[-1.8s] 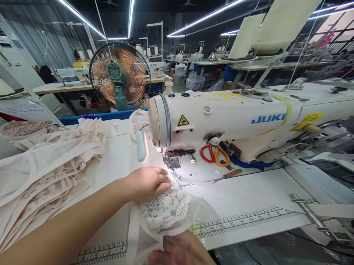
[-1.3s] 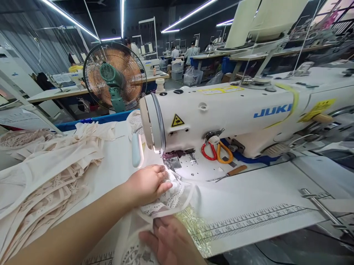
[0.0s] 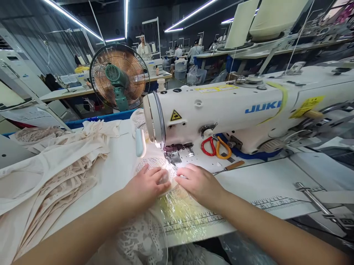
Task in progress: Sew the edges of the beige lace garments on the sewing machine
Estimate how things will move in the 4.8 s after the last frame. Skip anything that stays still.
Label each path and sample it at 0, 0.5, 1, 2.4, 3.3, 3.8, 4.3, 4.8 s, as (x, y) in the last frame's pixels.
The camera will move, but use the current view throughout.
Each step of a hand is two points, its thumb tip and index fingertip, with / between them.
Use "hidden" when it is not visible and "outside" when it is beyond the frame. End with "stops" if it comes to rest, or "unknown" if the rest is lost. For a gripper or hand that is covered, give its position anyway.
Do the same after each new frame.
beige lace bra: (145, 210) (145, 217) (144, 212) (144, 185) (142, 182) (149, 176) (149, 183) (150, 179)
left hand: (158, 195)/(170, 186) (163, 191)/(170, 193) (165, 199)/(175, 190) (161, 170)/(168, 167) (148, 190)/(154, 189) (153, 160)/(152, 166) (152, 182)/(161, 166) (155, 172)/(160, 165)
right hand: (185, 181)/(178, 184) (187, 182)/(177, 180) (182, 184)/(181, 189) (180, 181)/(171, 177) (188, 203)/(177, 201) (162, 200)/(159, 204) (174, 188)/(168, 178) (176, 179)/(169, 172)

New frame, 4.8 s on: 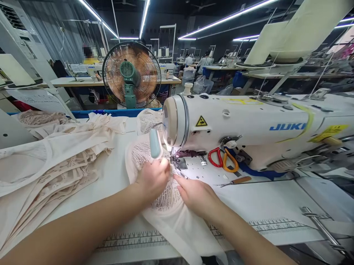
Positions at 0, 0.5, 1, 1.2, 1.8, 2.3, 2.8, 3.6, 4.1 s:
beige lace bra: (155, 180) (155, 180) (155, 178) (155, 177) (156, 175) (155, 165) (157, 157) (159, 153) (159, 153)
left hand: (161, 174)/(166, 168) (168, 178)/(171, 173) (166, 177)/(170, 172) (168, 174)/(171, 169) (162, 215)/(165, 177) (157, 188)/(159, 161) (156, 172)/(157, 149) (154, 162)/(157, 143) (184, 224)/(183, 207)
right hand: (182, 185)/(174, 176) (182, 186)/(175, 175) (182, 184)/(176, 174) (181, 183)/(176, 173) (191, 201)/(180, 195) (186, 188)/(176, 176) (185, 187)/(176, 170) (207, 212)/(197, 213) (206, 219)/(193, 216)

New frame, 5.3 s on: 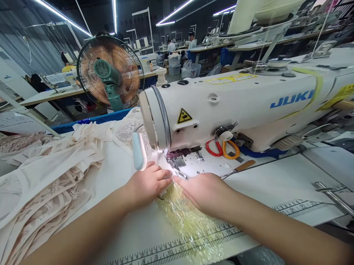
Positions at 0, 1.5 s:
beige lace bra: (141, 144) (129, 139)
left hand: (166, 183)/(171, 182) (155, 157)/(158, 158)
right hand: (192, 193)/(175, 177) outside

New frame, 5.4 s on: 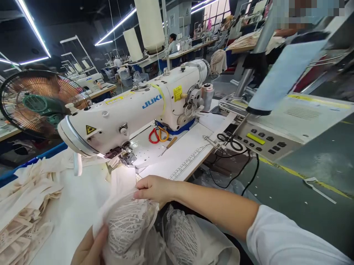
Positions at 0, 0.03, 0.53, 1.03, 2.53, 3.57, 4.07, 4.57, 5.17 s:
beige lace bra: (132, 228) (132, 229) (133, 235) (149, 249) (160, 217) (149, 218) (136, 220) (124, 215) (114, 212)
left hand: (109, 221)/(112, 212) (109, 221)/(112, 212) (127, 207)/(133, 207) (134, 215)/(138, 209) (131, 184)/(126, 172) (128, 185)/(126, 186) (131, 186)/(131, 188) (131, 183)/(129, 182) (131, 182)/(129, 174)
right hand: (132, 199)/(142, 200) (133, 198)/(142, 199) (134, 204)/(145, 201) (152, 197)/(154, 203) unknown

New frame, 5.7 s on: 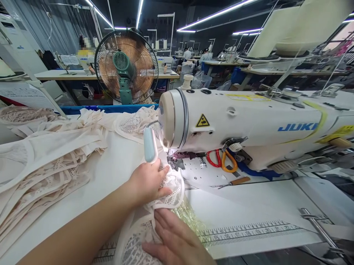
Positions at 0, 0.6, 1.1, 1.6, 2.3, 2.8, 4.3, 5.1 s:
beige lace bra: (148, 210) (148, 217) (150, 223) (150, 216) (145, 201) (148, 190) (150, 188) (150, 191)
left hand: (170, 191)/(167, 168) (156, 206)/(168, 206) (170, 214)/(172, 205) (167, 202)/(172, 197) (161, 181)/(171, 176) (163, 169)/(167, 167) (143, 180)/(148, 179) (166, 191)/(165, 186)
right hand: (167, 235)/(157, 212) (183, 187)/(173, 190) (186, 206)/(184, 213) (182, 199)/(178, 201) (175, 190)/(169, 180) (176, 191)/(169, 179) (181, 198)/(169, 187) (182, 198)/(173, 190)

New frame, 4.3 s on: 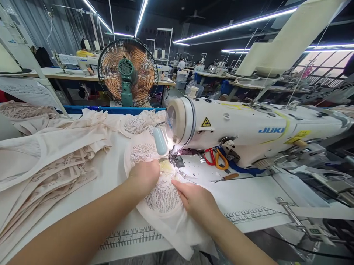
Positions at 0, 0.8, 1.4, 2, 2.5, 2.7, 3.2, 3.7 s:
left hand: (149, 175)/(153, 175) (170, 184)/(169, 180) (172, 188)/(166, 182) (179, 186)/(173, 173) (179, 183)/(174, 171) (178, 181)/(173, 169) (177, 179)/(172, 166) (176, 196)/(169, 168)
right hand: (183, 190)/(172, 182) (185, 191)/(175, 185) (180, 189)/(171, 180) (183, 185)/(174, 175) (184, 181)/(175, 172) (184, 181)/(174, 172) (183, 181)/(175, 172) (188, 188)/(181, 186)

